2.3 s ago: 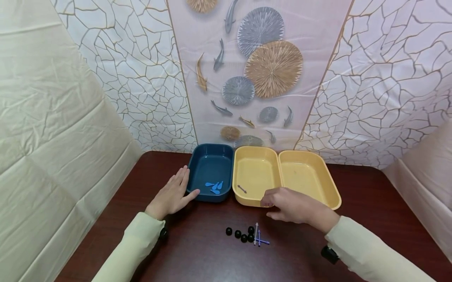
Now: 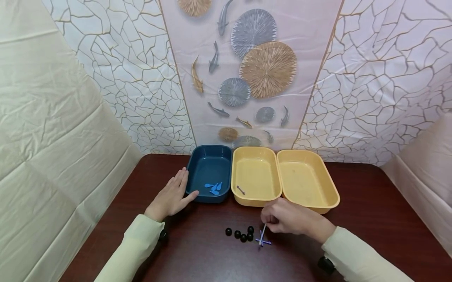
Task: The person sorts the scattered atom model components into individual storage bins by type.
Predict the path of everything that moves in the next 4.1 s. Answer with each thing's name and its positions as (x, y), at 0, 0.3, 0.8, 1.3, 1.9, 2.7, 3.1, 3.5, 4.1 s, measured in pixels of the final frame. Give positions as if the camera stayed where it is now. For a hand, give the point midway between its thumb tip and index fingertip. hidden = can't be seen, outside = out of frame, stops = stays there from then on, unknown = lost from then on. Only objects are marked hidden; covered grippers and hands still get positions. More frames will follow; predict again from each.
white translucent stick: (263, 234) (265, 225) (264, 195) hidden hidden hidden hidden hidden hidden
purple stick: (261, 239) (261, 239) (261, 239) (261, 239) (261, 239) (261, 239) (261, 238) (261, 234) (263, 227)
right hand: (271, 224) (275, 214) (272, 185) (272, 173) (279, 204) (271, 240) (267, 243) (269, 240) (275, 232)

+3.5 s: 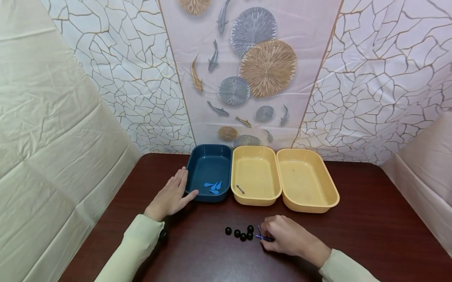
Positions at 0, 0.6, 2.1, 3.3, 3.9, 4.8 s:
purple stick: (261, 233) (263, 226) (257, 175) (243, 191) stops
right hand: (269, 239) (275, 231) (267, 180) (276, 211) (271, 240) (276, 237)

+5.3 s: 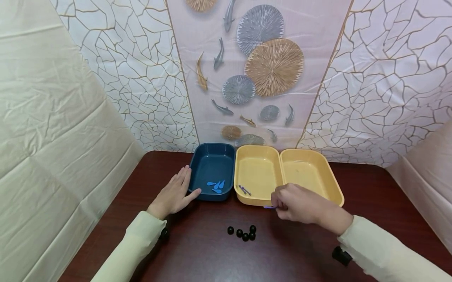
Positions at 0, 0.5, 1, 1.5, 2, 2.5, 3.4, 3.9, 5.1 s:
purple stick: (270, 208) (263, 183) (256, 183) (252, 193) stops
black atom ball: (253, 229) (253, 229) (253, 229) (253, 229) (253, 229) (253, 229) (253, 228) (259, 217) (304, 187)
right hand: (283, 209) (274, 185) (264, 184) (267, 186) (267, 197) (261, 216) (257, 229) (263, 218) (307, 189)

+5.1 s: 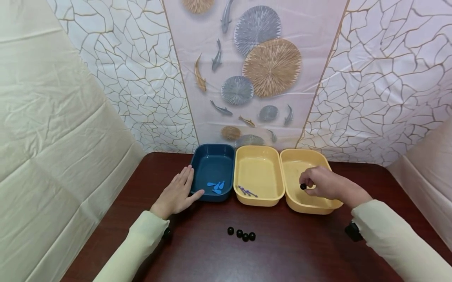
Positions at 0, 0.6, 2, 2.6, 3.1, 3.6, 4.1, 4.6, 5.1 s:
black atom ball: (303, 186) (303, 198) hidden hidden hidden hidden hidden hidden hidden
black atom ball: (252, 236) (252, 236) (252, 236) (255, 232) (273, 211) (297, 187) (306, 187) (302, 203) hidden
right hand: (306, 189) (306, 189) (257, 232) (260, 232) (279, 213) (301, 190) (309, 189) (307, 186) (286, 197)

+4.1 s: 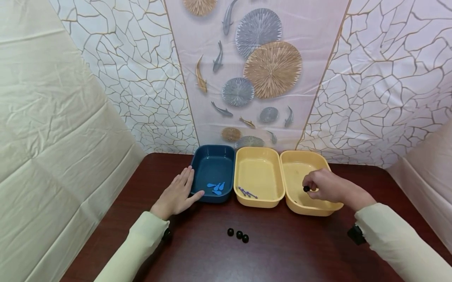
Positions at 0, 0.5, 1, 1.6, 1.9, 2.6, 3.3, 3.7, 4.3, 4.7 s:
black atom ball: (307, 189) (302, 204) hidden hidden hidden hidden hidden hidden hidden hidden
black atom ball: (245, 238) (245, 238) (245, 238) (245, 238) (245, 238) (247, 237) (269, 223) (291, 207) (308, 192) (305, 202)
right hand: (309, 191) (307, 187) (287, 198) (264, 219) (256, 232) (251, 237) (273, 224) (295, 209) (311, 195) (311, 189)

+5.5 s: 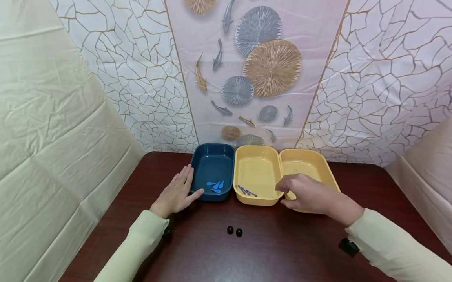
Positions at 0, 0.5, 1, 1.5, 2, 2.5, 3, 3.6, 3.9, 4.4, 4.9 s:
black atom ball: (239, 233) (239, 233) (239, 233) (242, 231) (262, 225) (299, 214) (321, 199) hidden hidden hidden hidden
right hand: (283, 196) (260, 218) (245, 230) (247, 230) (266, 226) (302, 216) (323, 202) (312, 194) (294, 198) (264, 208) (242, 222)

